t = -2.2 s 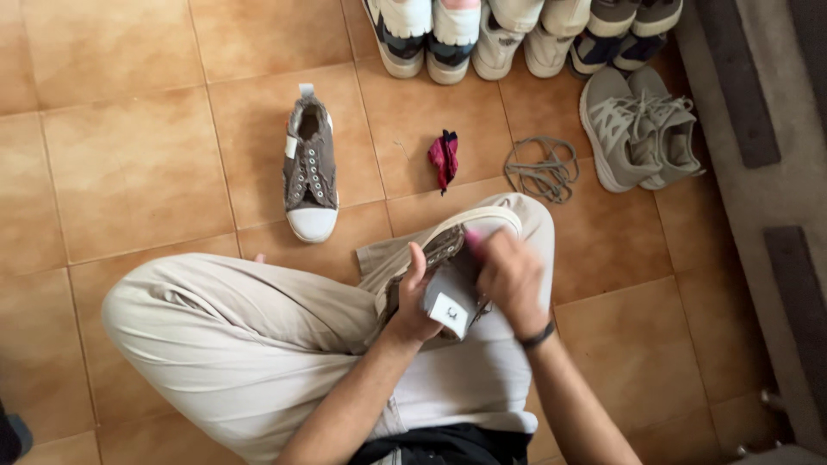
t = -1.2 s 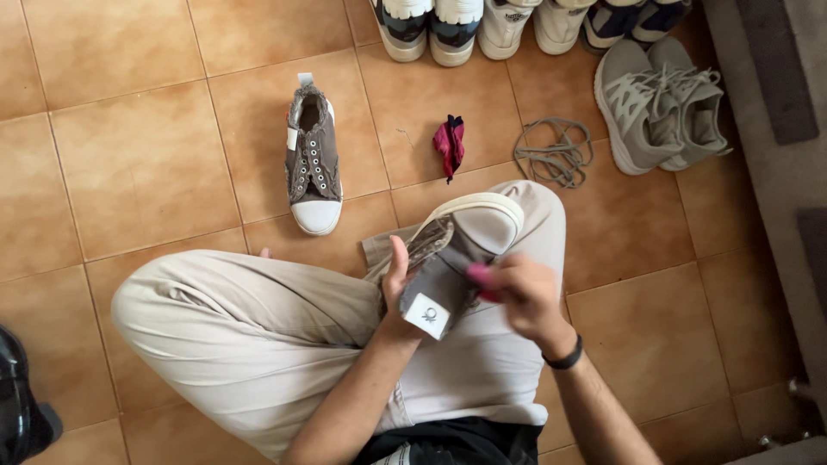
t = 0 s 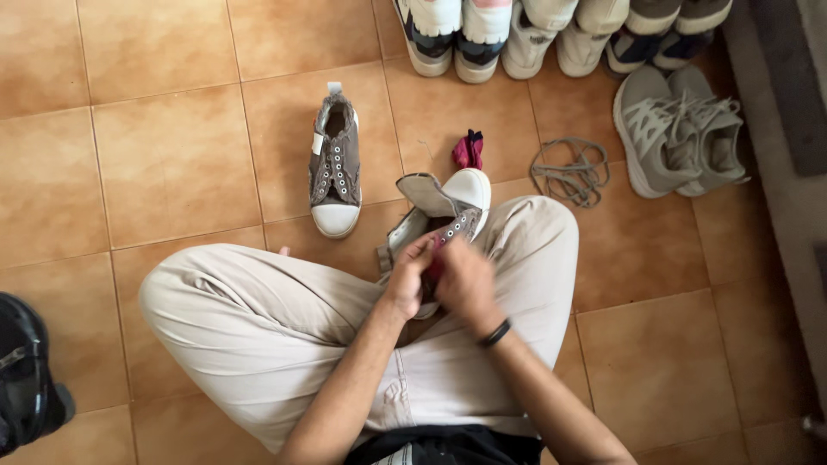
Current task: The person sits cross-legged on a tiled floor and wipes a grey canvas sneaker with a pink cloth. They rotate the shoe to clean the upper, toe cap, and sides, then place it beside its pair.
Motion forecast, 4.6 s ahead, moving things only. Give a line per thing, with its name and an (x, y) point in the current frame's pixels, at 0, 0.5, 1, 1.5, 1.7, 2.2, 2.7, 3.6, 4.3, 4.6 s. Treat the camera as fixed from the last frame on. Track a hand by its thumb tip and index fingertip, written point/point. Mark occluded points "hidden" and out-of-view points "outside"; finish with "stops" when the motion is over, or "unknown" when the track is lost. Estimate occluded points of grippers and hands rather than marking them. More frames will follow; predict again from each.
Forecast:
grey canvas sneaker with white toe cap: (442, 235) (434, 227) (429, 242) (425, 232) (428, 261) (414, 259) (400, 264) (405, 258) (361, 255) (350, 249)
pink cloth: (437, 258) (453, 262) (469, 265) (425, 280) (448, 230) (426, 253) (449, 273) (468, 250) (385, 258) (394, 241)
left hand: (436, 244)/(451, 232) (431, 238)/(446, 229) (439, 273)/(427, 260) (433, 293)/(435, 258) (439, 305)/(435, 259) (432, 312)/(433, 277) (410, 265)/(429, 257) (379, 266)/(409, 250) (344, 274)/(362, 256) (326, 269)/(338, 251)
right hand: (449, 252)/(447, 250) (430, 275)/(425, 270) (472, 254)/(475, 254) (436, 278)/(431, 276) (450, 229)/(445, 223) (432, 245)/(425, 244) (460, 272)/(454, 263) (459, 249)/(460, 252) (389, 256)/(389, 259) (390, 239)/(392, 239)

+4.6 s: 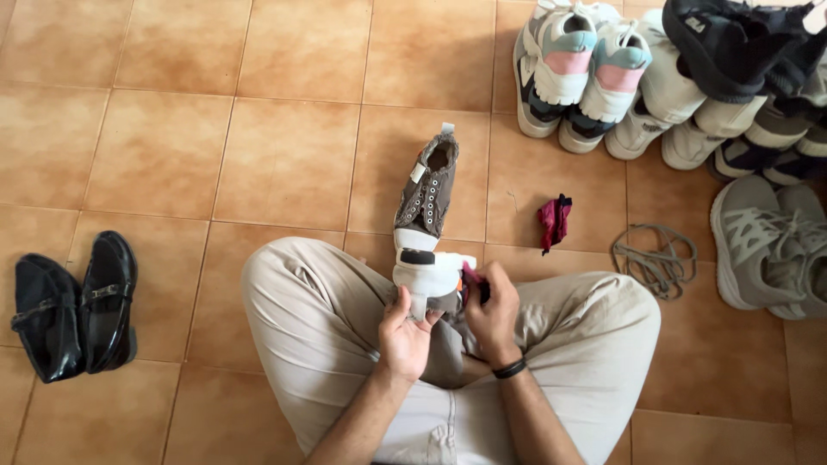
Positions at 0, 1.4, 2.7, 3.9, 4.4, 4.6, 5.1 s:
grey canvas sneaker with white toe cap: (429, 279) (503, 211) (493, 225) (491, 225) (495, 229) (498, 230) (490, 223)
pink cloth: (473, 282) (545, 243) hidden (551, 250) stops
left hand: (404, 291)/(416, 277) (477, 268)/(484, 265) (467, 216)/(471, 202) (473, 230)/(472, 212) (490, 252)/(489, 231) (486, 254)/(491, 232) (484, 252)/(487, 225)
right hand: (469, 279)/(472, 280) (543, 228)/(547, 221) (502, 235)/(504, 229) (493, 250)/(493, 245) (507, 239)/(513, 223) (511, 240)/(523, 217) (508, 233)/(520, 206)

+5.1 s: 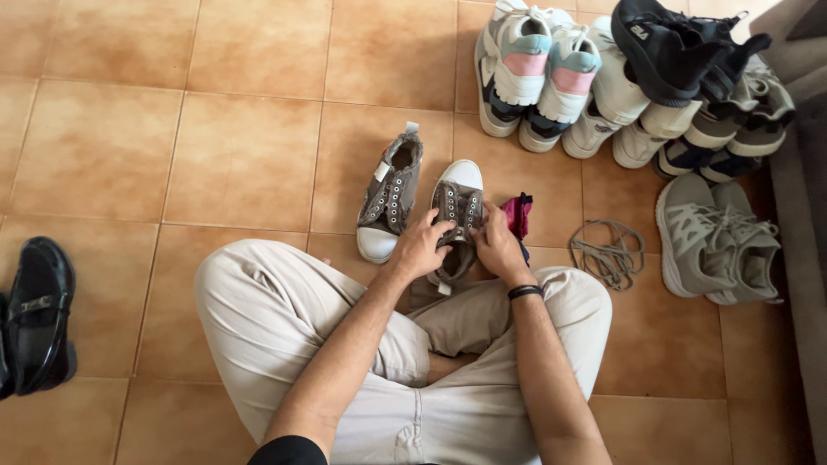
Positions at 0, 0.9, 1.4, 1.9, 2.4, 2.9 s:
grey canvas sneaker with white toe cap: (390, 196) (395, 199) (386, 220) (395, 231) (394, 239) (399, 252)
pink cloth: (522, 251) (499, 239) stops
left hand: (449, 252)/(452, 224) (415, 189)/(414, 158) (400, 196)/(380, 192) (409, 215)/(397, 199) (417, 228)/(396, 222) (430, 239)/(412, 243)
right hand: (473, 231)/(484, 205) (498, 251)/(507, 223) (508, 246)/(508, 221) (513, 242)/(508, 223) stops

